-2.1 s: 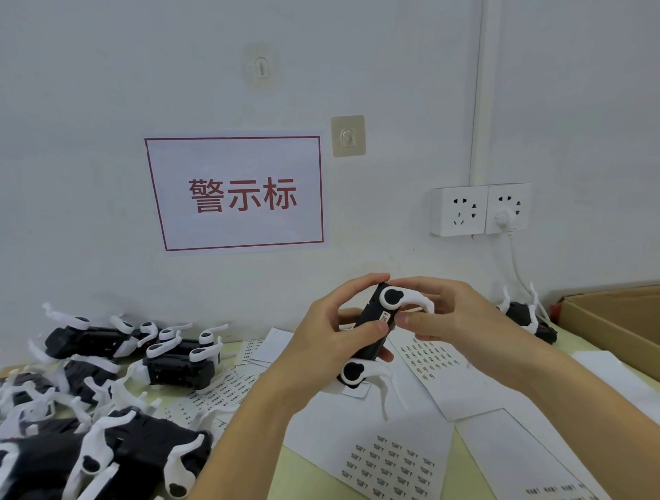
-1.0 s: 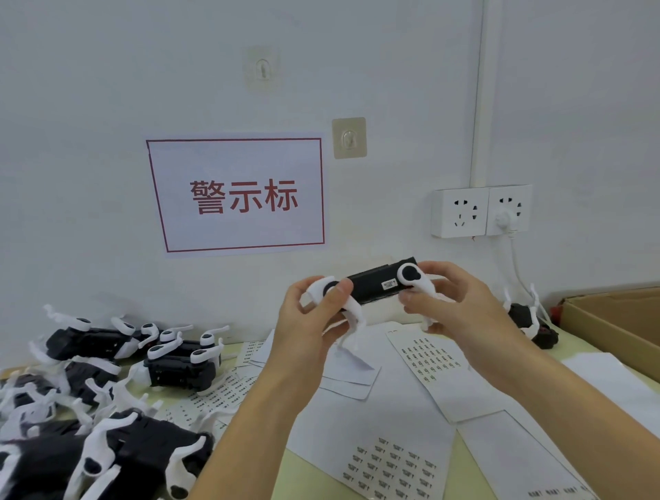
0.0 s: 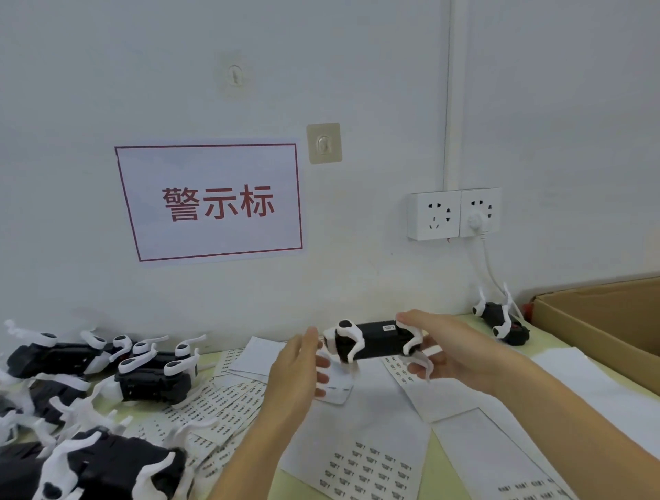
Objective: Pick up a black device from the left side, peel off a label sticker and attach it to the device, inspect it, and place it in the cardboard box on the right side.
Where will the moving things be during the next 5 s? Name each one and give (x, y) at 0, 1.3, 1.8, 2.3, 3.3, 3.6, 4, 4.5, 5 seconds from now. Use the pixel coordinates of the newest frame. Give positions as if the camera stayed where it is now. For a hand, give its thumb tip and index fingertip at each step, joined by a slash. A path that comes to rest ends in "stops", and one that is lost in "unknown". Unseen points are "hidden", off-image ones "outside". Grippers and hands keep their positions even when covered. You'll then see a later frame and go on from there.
black robot dog toy with white legs: (151, 387) hidden hidden hidden hidden (158, 383) (184, 360) (239, 361) (269, 392)

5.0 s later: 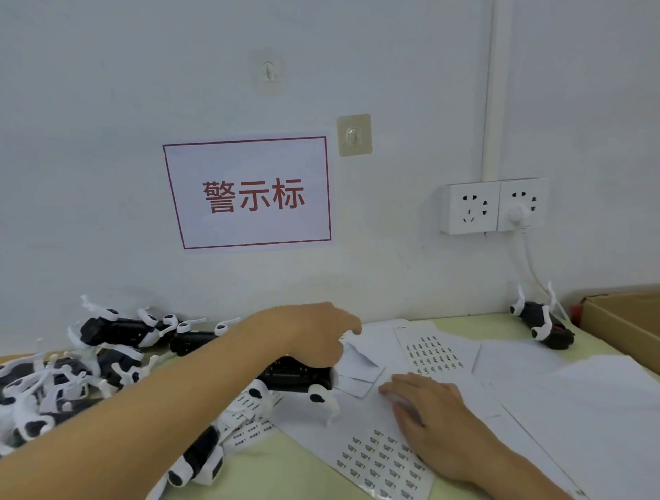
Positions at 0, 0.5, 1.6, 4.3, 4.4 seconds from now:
white sheet of label stickers: (439, 364) (439, 364) (480, 380) hidden hidden
left hand: (334, 339)/(360, 328) (430, 401)/(416, 377) (484, 436)/(466, 426) unknown
right hand: (394, 395)/(374, 380) (444, 375)/(426, 348) (460, 395)/(444, 397) unknown

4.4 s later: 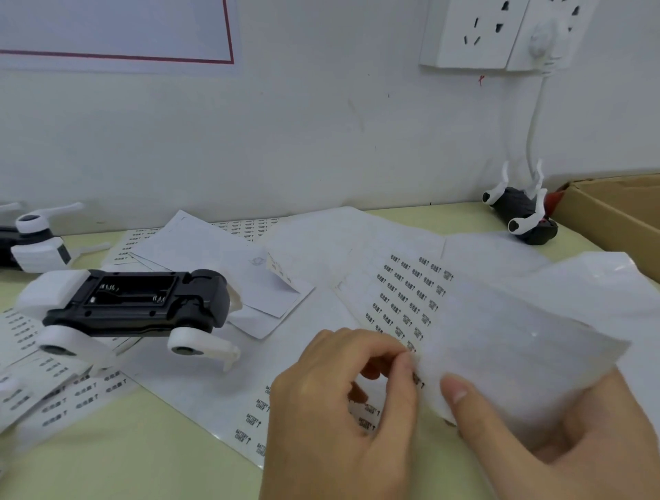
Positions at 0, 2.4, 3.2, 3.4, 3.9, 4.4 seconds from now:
black robot dog toy with white legs: (132, 303) (132, 303) (132, 303) (132, 303) (149, 302) (178, 273)
small printed label sticker: hidden (429, 373) (428, 381) (447, 372) (440, 369) (447, 367)

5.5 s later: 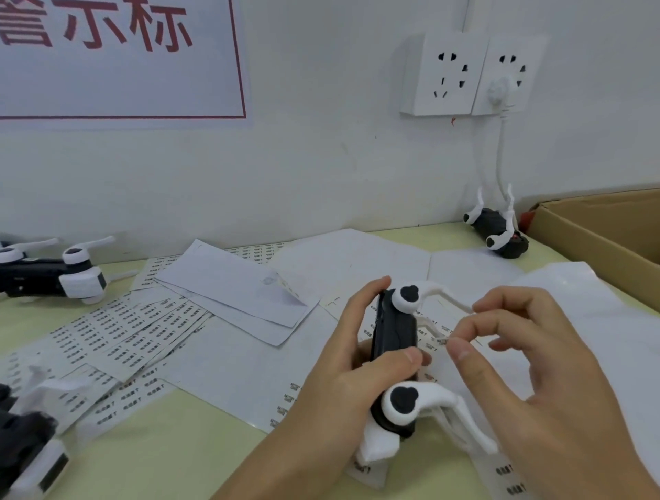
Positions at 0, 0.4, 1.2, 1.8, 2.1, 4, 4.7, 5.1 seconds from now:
black robot dog toy with white legs: (393, 356) (375, 350) (373, 354) (374, 355) (375, 353) (374, 358) (375, 359) (370, 352)
small printed label sticker: (443, 341) (409, 317) (393, 318) (392, 323) (391, 323) hidden hidden hidden
left hand: (429, 368)/(402, 274) (405, 360)/(393, 268) (410, 360)/(393, 264) (413, 361)/(396, 268) (409, 350)/(396, 268) (398, 337)/(396, 275) (399, 345)/(402, 276) (390, 334)/(389, 268)
right hand: (448, 351)/(446, 339) (405, 318)/(405, 320) (385, 308)/(380, 311) (381, 306)/(399, 325) (383, 313)/(379, 316) (358, 312)/(393, 293) (361, 311)/(400, 282) (361, 311)/(349, 303)

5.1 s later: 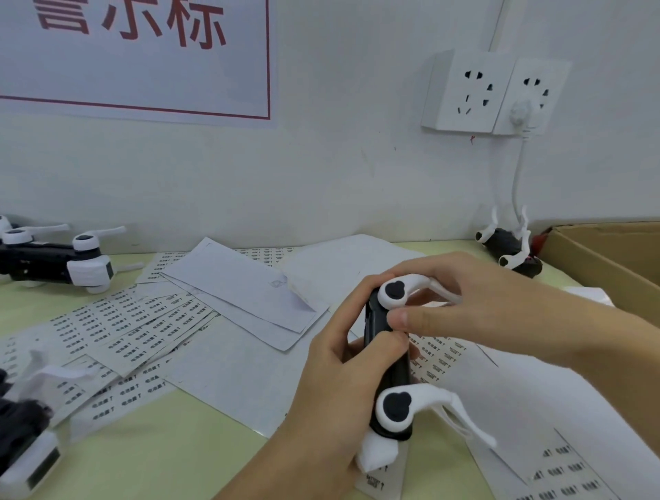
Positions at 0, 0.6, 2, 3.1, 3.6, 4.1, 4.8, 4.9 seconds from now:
black robot dog toy with white legs: (390, 361) (381, 357) (377, 355) (318, 259) (373, 275) hidden hidden hidden
small printed label sticker: hidden (388, 321) (383, 319) (347, 258) (392, 261) hidden hidden hidden
left hand: (412, 344)/(413, 275) (405, 333)/(410, 271) (379, 323)/(373, 257) (265, 226)/(266, 242) (290, 267)/(325, 274) unknown
right hand: (381, 318)/(367, 309) (392, 321)/(367, 312) (385, 322)/(373, 312) (396, 253)/(376, 236) (419, 232)/(408, 258) unknown

